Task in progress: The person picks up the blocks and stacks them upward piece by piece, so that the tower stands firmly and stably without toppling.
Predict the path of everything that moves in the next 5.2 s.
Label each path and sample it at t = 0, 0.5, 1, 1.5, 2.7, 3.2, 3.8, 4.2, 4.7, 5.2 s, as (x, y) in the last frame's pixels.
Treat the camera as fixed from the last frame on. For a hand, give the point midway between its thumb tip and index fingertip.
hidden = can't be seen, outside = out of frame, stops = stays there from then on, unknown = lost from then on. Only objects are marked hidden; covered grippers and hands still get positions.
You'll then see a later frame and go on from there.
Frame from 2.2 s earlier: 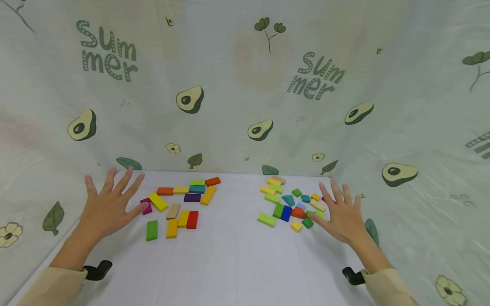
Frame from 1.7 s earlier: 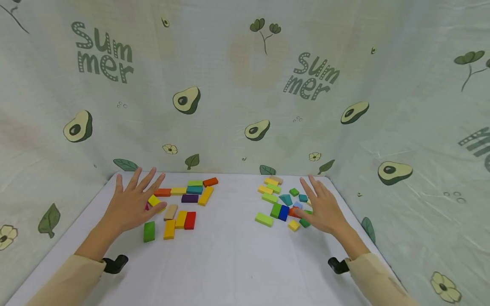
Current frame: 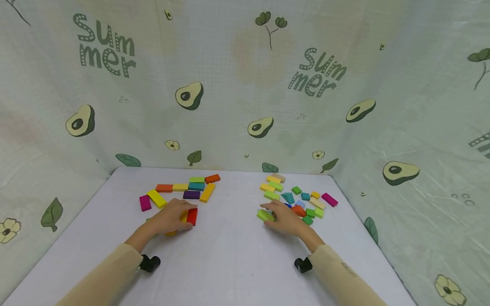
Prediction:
red block: (192, 217) (197, 218) (201, 219) (209, 220) (226, 221) stops
light green block: (265, 216) (266, 216) (263, 218) (257, 220) (238, 221) stops
left hand: (194, 220) (198, 222) (203, 222) (212, 224) (229, 224) stops
right hand: (263, 217) (264, 220) (264, 221) (257, 223) (238, 224) (235, 224) (236, 224) (256, 213) (278, 208) (273, 215)

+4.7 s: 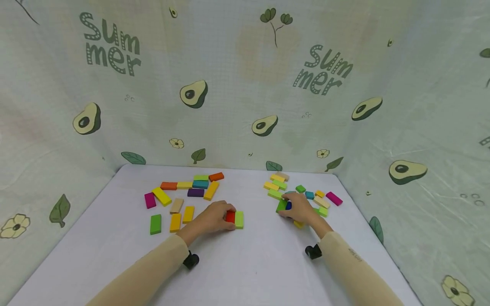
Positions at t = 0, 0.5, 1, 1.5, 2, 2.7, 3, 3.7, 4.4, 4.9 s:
green block: (281, 206) (278, 210) (257, 219) (249, 220) (247, 219) stops
dark blue block: (289, 206) (289, 206) (289, 206) (289, 206) (289, 206) (289, 206) (289, 206) (289, 206) (288, 209) (276, 215)
right hand: (282, 207) (277, 213) (255, 223) (247, 223) (244, 223) (242, 223) (240, 222) (274, 211) (289, 213) (277, 218)

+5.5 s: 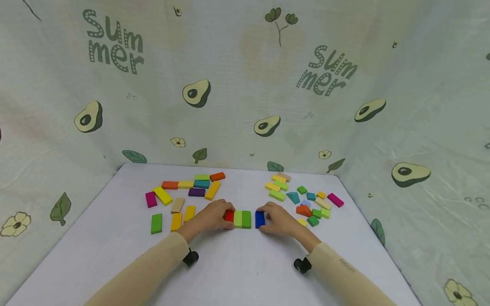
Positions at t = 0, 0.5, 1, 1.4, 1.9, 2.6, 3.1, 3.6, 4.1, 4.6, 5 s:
light green block: (277, 195) (277, 195) (277, 195) (277, 195) (277, 195) (275, 197) (264, 200) (250, 203) (242, 205) (237, 206) (235, 207)
right hand: (259, 222) (253, 223) (249, 222) (256, 215) (280, 198) (281, 199) (269, 203) (254, 204) (246, 206) (240, 208) (238, 208)

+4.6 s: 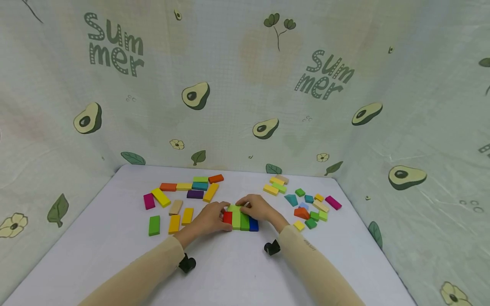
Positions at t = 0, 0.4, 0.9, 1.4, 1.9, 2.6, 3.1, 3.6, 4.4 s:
yellow block: (271, 190) (271, 190) (271, 190) (271, 190) (271, 190) (271, 190) (270, 190) (267, 196) (253, 208)
right hand: (238, 210) (236, 210) (236, 211) (236, 210) (236, 210) (274, 192) (274, 196) (272, 198) (257, 210)

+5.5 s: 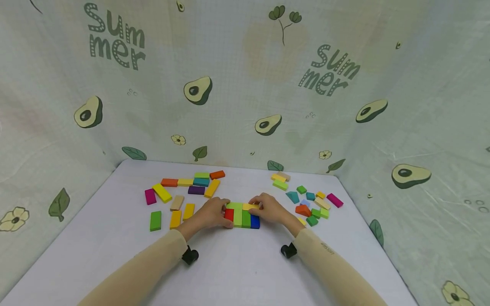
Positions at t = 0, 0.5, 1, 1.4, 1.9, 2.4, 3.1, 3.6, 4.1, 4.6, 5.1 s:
light green block: (280, 184) (280, 184) (280, 184) (280, 184) (280, 184) (278, 185) (275, 190) (267, 205) (255, 226) (249, 234) (249, 234)
right hand: (250, 211) (250, 211) (252, 208) (268, 196) (284, 187) (283, 188) (279, 192) (270, 209) (257, 231) (253, 239) (251, 240)

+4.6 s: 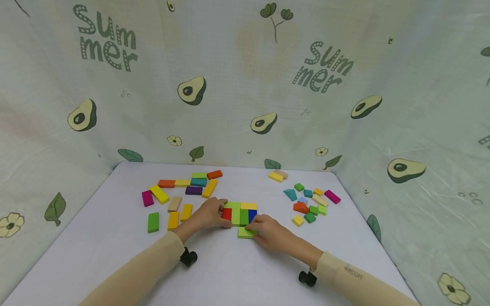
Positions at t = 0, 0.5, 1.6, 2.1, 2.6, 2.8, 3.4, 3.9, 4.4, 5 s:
light green block: (246, 233) (245, 233) (232, 231) stops
yellow block: (276, 177) (276, 177) (276, 177) (276, 177) (276, 177) (276, 177) (276, 177) (275, 177) (273, 179) (272, 187)
right hand: (250, 238) (248, 239) (236, 237) (234, 236) (233, 236) (236, 234) (268, 191) (275, 181) (276, 183) (275, 190)

